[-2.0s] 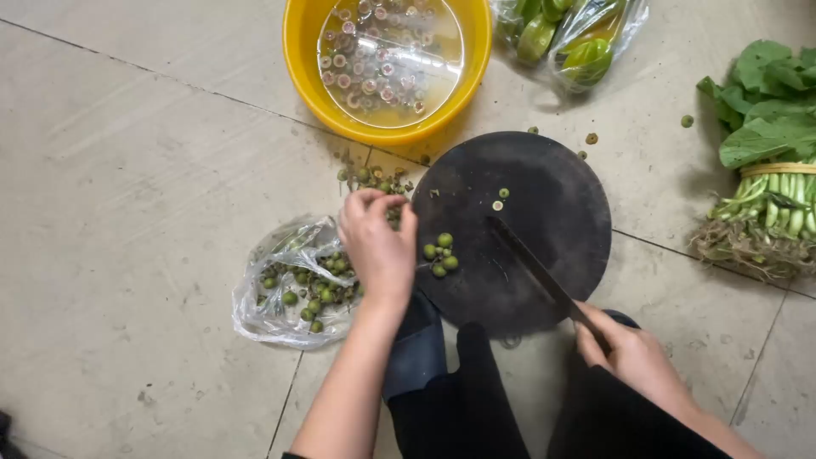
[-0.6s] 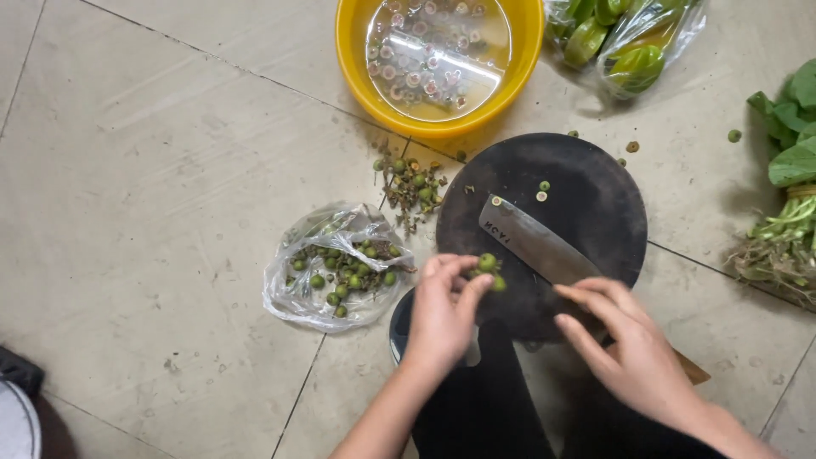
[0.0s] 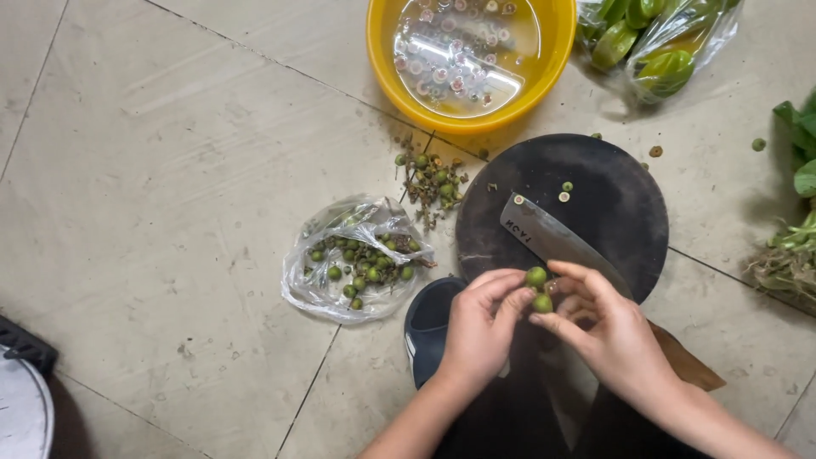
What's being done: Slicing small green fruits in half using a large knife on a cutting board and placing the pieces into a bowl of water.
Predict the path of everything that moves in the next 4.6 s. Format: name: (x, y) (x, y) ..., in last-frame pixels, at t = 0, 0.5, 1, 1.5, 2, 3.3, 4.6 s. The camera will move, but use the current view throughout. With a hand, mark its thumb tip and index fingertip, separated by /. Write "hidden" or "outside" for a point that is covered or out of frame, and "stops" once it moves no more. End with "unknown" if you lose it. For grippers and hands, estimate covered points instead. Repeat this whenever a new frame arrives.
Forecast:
large knife with wooden handle: (599, 273) (599, 273) (599, 273) (599, 273) (599, 273) (591, 293) (592, 299)
cluster of small green fruits: (541, 289) (539, 291) (535, 293) (525, 301) (526, 302) (489, 330) (489, 330)
left hand: (526, 296)/(530, 281) (530, 294)/(527, 284) (521, 293)/(534, 315) (518, 307)/(529, 324) (469, 284)/(478, 280) (495, 242)/(497, 226) (525, 236)/(521, 231)
right hand: (541, 327)/(551, 268) (545, 316)/(547, 282) (554, 317)/(544, 286) (548, 314)/(533, 297) (546, 319)/(535, 290) (624, 344)/(611, 310) (617, 355)/(611, 329)

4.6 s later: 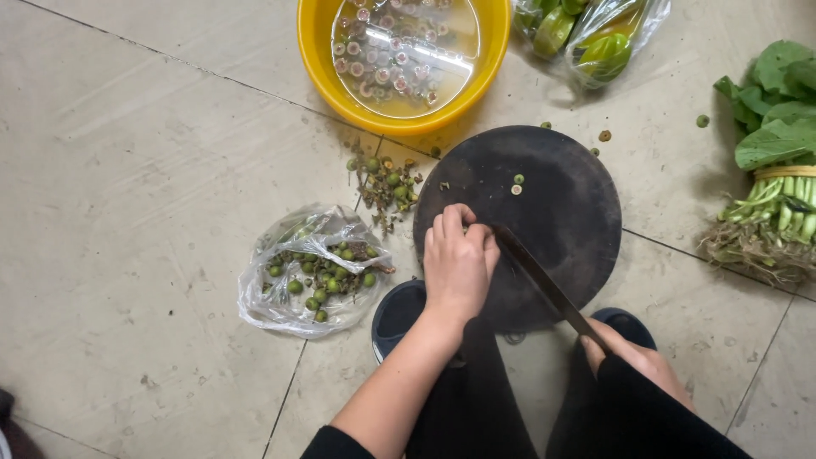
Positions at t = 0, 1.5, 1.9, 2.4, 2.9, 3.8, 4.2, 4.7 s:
left hand: (487, 239)/(483, 234) (467, 237)/(456, 228) (477, 236)/(473, 225) (472, 239)/(463, 202) (471, 239)/(460, 200) stops
right hand: (588, 350)/(581, 324) (580, 352)/(573, 323) (581, 352)/(572, 326) (578, 352)/(571, 324) (579, 352)/(569, 322) (580, 353)/(570, 325) (580, 356)/(567, 321) (586, 350)/(568, 312)

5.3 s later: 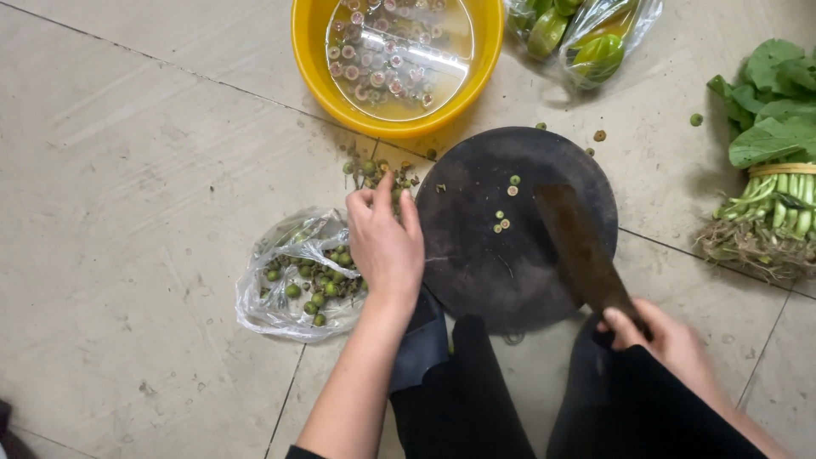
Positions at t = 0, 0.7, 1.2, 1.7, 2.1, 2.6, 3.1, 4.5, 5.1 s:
large knife with wooden handle: (597, 274) (592, 259) (571, 274) (570, 208) (602, 209) (627, 247) (623, 245) (572, 242) (573, 245)
handful of green fruit slices: (506, 207) (502, 210) (499, 206) (418, 34) hidden hidden hidden hidden hidden
left hand: (407, 195)/(394, 178) (500, 230)/(490, 200) (498, 227)/(494, 205) (416, 93)/(418, 45) (441, 153)/(441, 99) (508, 206)/(499, 193) (461, 112)/(438, 106) (318, 269)/(315, 213) (321, 274)/(315, 247)
right hand: (614, 319)/(605, 325) (612, 271)/(612, 292) (593, 296)/(587, 314) (588, 252)/(582, 263) (611, 248)/(595, 250) (632, 287)/(618, 294) (630, 287)/(620, 298) (585, 287)/(575, 285) (585, 289)/(576, 292)

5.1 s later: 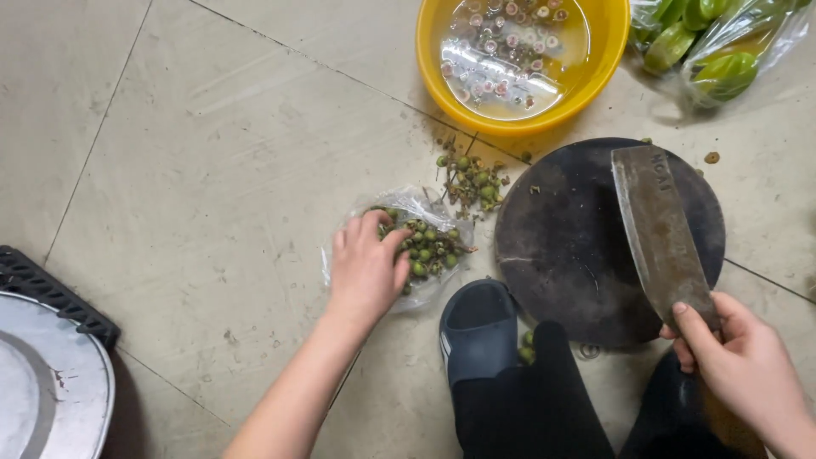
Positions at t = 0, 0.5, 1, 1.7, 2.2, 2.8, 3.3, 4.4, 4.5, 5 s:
large knife with wooden handle: (671, 264) (679, 262) (667, 265) (678, 273) (671, 277) (660, 285) (664, 291) (650, 301) stops
cluster of small green fruits: hidden (408, 239) (509, 292) (561, 264) (569, 265) stops
small green fruit: hidden hidden hidden hidden (581, 222) (596, 211) (585, 216) (590, 217) stops
left hand: (404, 257)/(402, 232) (397, 249)/(394, 249) (500, 287)/(493, 291) (547, 265)/(548, 260) (571, 233)/(580, 218) (588, 221)/(589, 210) (574, 225)/(572, 218) (580, 225)/(581, 221) stops
right hand: (681, 313)/(670, 315) (688, 315)/(681, 309) (680, 319)/(673, 314) (688, 324)/(682, 320) (681, 325)/(672, 314) (675, 337)/(667, 324) (679, 344)/(676, 293) (677, 355)/(664, 309) (679, 354)/(665, 307) (685, 350)/(665, 299)

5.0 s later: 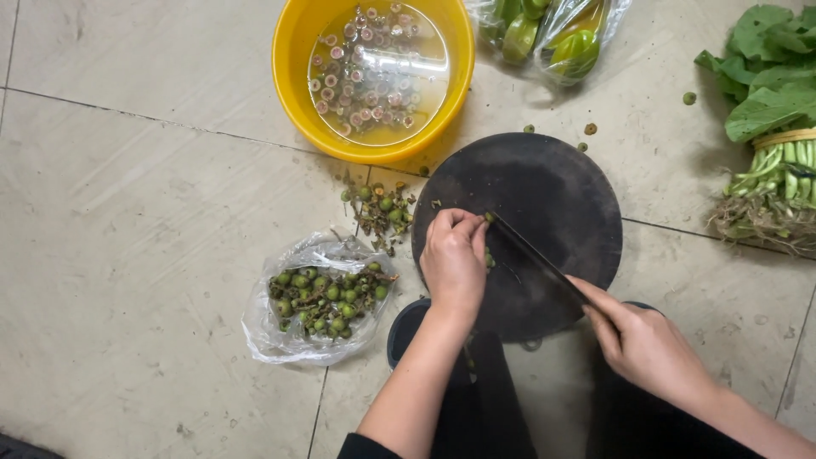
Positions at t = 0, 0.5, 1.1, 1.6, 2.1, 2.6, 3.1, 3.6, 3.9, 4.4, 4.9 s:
left hand: (480, 227)/(479, 225) (481, 227)/(480, 223) (480, 227)/(479, 227) (478, 227)/(479, 226) (478, 228)/(478, 226) (479, 229)/(478, 225) (477, 229)/(478, 226) (477, 227)/(477, 226) (475, 228)/(476, 225) (475, 229)/(474, 229) (463, 224)/(462, 225)

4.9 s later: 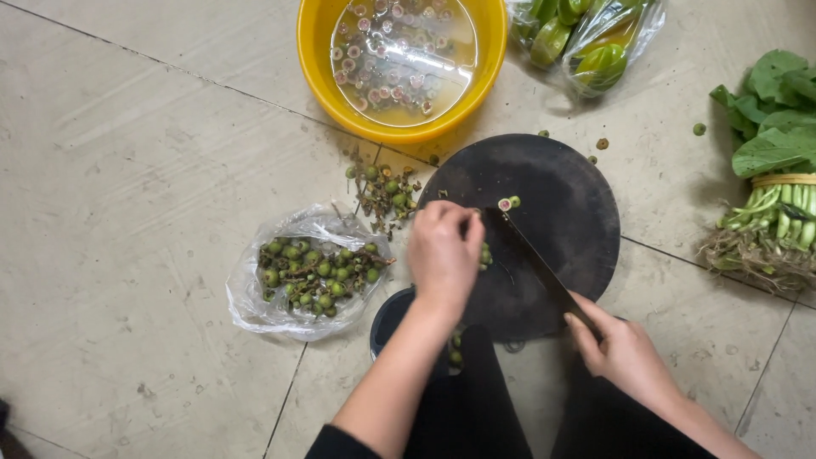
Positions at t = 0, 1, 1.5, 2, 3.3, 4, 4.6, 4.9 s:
large knife with wooden handle: (555, 287) (561, 282) (562, 284) (629, 264) (579, 288) (565, 283) stops
cluster of small green fruits: (485, 256) (493, 261) (467, 233) (470, 236) hidden hidden hidden hidden
small green fruit: hidden hidden (549, 328) hidden (511, 223) (501, 208) stops
left hand: (472, 218)/(470, 219) (478, 267)/(489, 234) (475, 250)/(452, 216) (573, 396)/(579, 388) (518, 235)/(518, 217) (496, 218)/(499, 203) (497, 214)/(494, 208) (495, 215)/(494, 209)
right hand: (576, 330)/(564, 291) (580, 330)/(574, 294) (583, 338)/(578, 304) (629, 308)/(618, 301) (587, 316)/(577, 284) (580, 320)/(570, 288) (585, 323)/(575, 283) (588, 323)/(574, 285)

